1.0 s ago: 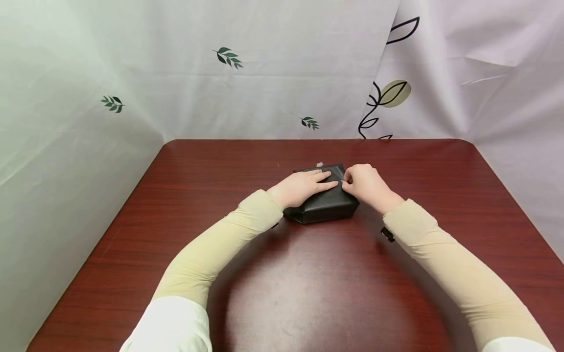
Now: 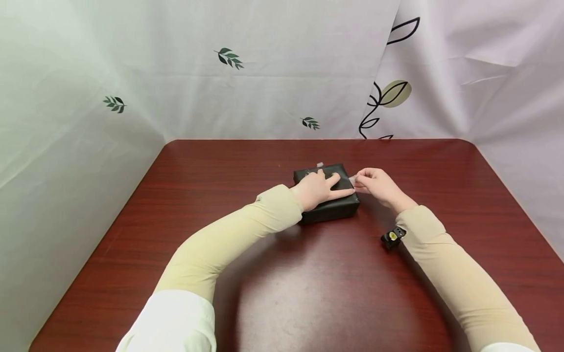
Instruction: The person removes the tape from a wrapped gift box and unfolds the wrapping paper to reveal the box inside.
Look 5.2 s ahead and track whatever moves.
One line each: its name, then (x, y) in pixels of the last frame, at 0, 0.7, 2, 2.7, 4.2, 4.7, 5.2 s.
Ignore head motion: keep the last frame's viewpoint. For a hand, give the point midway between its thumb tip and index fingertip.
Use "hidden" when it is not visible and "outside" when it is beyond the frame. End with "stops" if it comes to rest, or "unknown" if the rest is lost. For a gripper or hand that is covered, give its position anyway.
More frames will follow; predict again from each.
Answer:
piece of clear tape: (352, 181) (356, 181) (371, 196) stops
left hand: (333, 194) (330, 197) (331, 198) (324, 191) (305, 175) stops
right hand: (353, 181) (357, 180) (376, 175) (349, 183) (344, 175) stops

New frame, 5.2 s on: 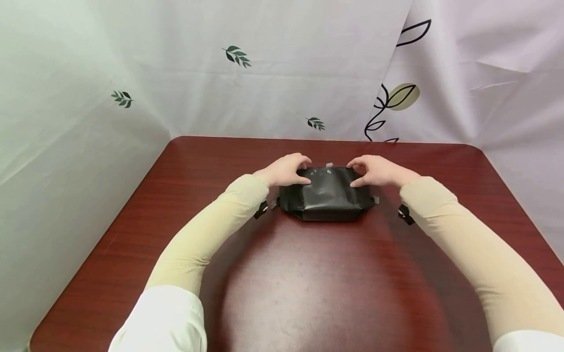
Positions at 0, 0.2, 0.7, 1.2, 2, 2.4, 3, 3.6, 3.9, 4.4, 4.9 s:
black wrapping paper: (328, 194) (327, 193) (327, 193) (327, 194) (324, 195) (324, 196) (325, 211) (324, 226) (325, 227) (326, 230) (329, 230)
left hand: (308, 172) (307, 174) (308, 174) (308, 173) (313, 167) (318, 157) (312, 174) stops
right hand: (348, 176) (347, 177) (347, 176) (345, 176) (342, 176) (342, 178) (348, 203) (358, 264) (361, 281) (357, 292) (353, 291)

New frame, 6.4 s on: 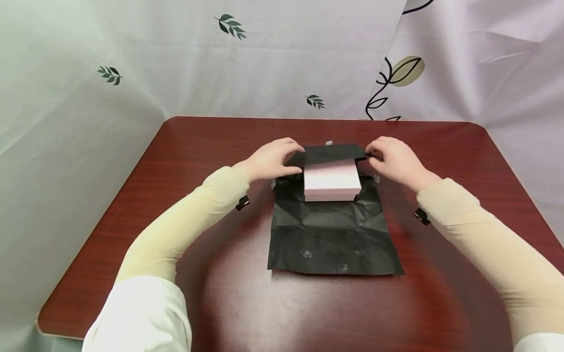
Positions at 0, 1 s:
right hand: (368, 155) (362, 120)

